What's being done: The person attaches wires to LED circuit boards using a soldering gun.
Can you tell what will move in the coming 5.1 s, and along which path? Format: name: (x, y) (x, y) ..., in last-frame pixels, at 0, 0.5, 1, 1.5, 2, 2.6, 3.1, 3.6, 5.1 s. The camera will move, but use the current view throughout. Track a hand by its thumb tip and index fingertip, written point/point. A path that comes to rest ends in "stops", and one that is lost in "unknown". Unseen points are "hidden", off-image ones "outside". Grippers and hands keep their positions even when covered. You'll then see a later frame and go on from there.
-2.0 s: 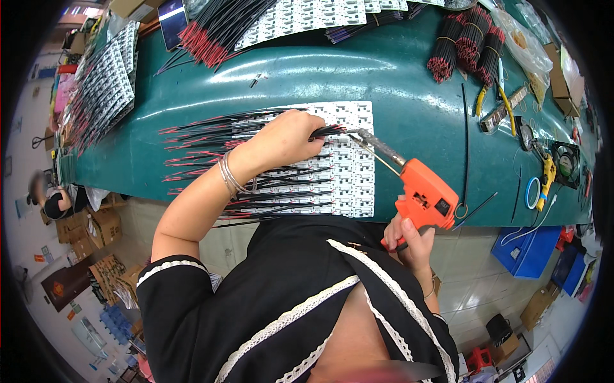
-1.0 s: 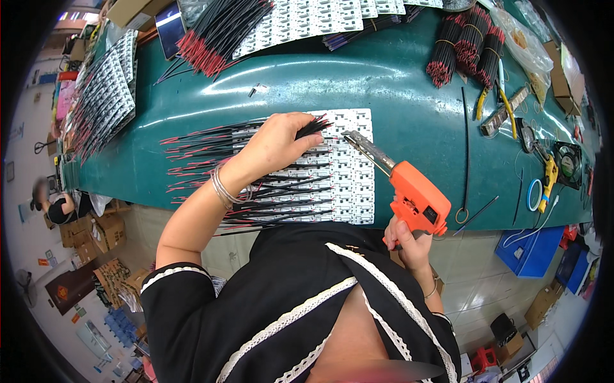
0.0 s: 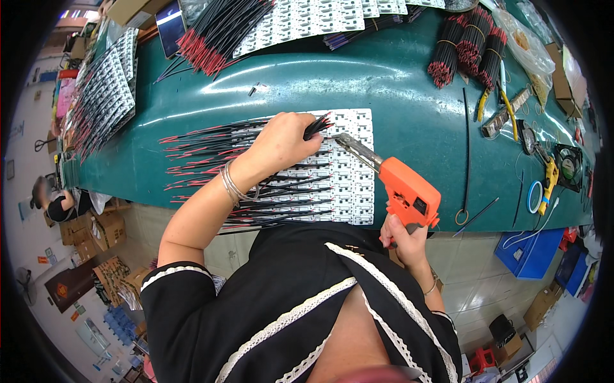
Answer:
orange soldering gun: (404, 188) (403, 188) (416, 183) (408, 176) (410, 174) (402, 174) (405, 175) (415, 174) (403, 159)
small bunch of black and red wires: (309, 130) (312, 126) (309, 126) (303, 121) (306, 118) (308, 119) (310, 117) (312, 119) (304, 107)
left hand: (320, 136)/(306, 133) (319, 134)/(307, 132) (320, 136)/(310, 128) (317, 125)/(304, 120) (318, 125)/(309, 121) (318, 126)/(308, 119) (321, 123)/(309, 120) (323, 124)/(313, 119) (316, 113)/(304, 112)
right hand: (390, 216)/(388, 210) (389, 218)/(387, 208) (403, 212)/(397, 198) (395, 204)/(390, 202) (395, 203)/(391, 200) (388, 203)/(387, 196) (391, 205)/(389, 195) (400, 202)/(395, 192) (391, 189)/(388, 183)

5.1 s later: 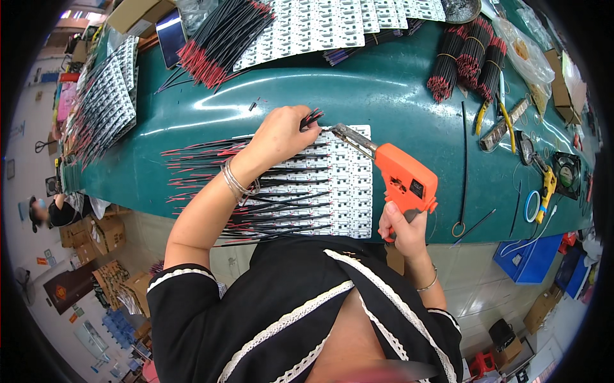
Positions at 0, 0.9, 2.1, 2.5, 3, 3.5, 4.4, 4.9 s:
orange soldering gun: (401, 174) (401, 176) (428, 188) (421, 199) (434, 183) (443, 193) (444, 216) (415, 258)
small bunch of black and red wires: (304, 122) (309, 118) (310, 122) (313, 116) (218, 44) (97, 87) (306, 82) (319, 210)
white LED circuit board panel with wires: (302, 182) (302, 182) (302, 182) (298, 180) (289, 166) (294, 159) stops
left hand: (316, 128)/(304, 127) (317, 127)/(310, 122) (320, 127)/(310, 120) (320, 123)/(315, 114) (251, 41)/(244, 41) (50, 88)/(70, 63) (311, 101)/(313, 82) (323, 215)/(326, 204)
right hand: (389, 204)/(386, 198) (388, 206)/(386, 201) (409, 210)/(403, 195) (400, 218)/(399, 193) (410, 204)/(406, 177) (421, 212)/(418, 184) (419, 241)/(419, 210) (400, 281)/(398, 267)

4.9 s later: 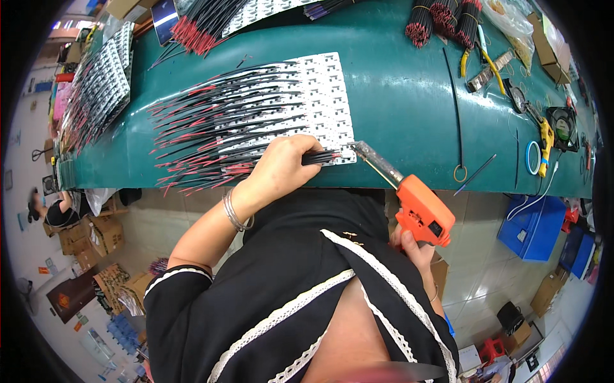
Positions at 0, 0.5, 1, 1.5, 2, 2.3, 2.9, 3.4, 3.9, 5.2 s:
orange soldering gun: (418, 204) (407, 208) (404, 207) (406, 208) (412, 208) (416, 204) (410, 196) (417, 195) (408, 195) (407, 195)
small bunch of black and red wires: (309, 158) (311, 158) (313, 157) (313, 154) (315, 155) (309, 154) (306, 141) (304, 145) (309, 144) (311, 139)
left hand: (314, 162)/(316, 151) (315, 162)/(315, 153) (317, 162)/(315, 152) (318, 160)/(315, 153) (317, 162)/(316, 151) (319, 158)/(317, 149) (319, 146)/(313, 140) stops
right hand: (405, 231)/(401, 217) (394, 234)/(395, 223) (392, 234)/(394, 219) (394, 234)/(395, 221) (398, 233)/(396, 223) (404, 228)/(399, 222) (398, 224)/(395, 205) (402, 223)/(399, 212) (395, 225)/(395, 210) (397, 223)/(396, 208)

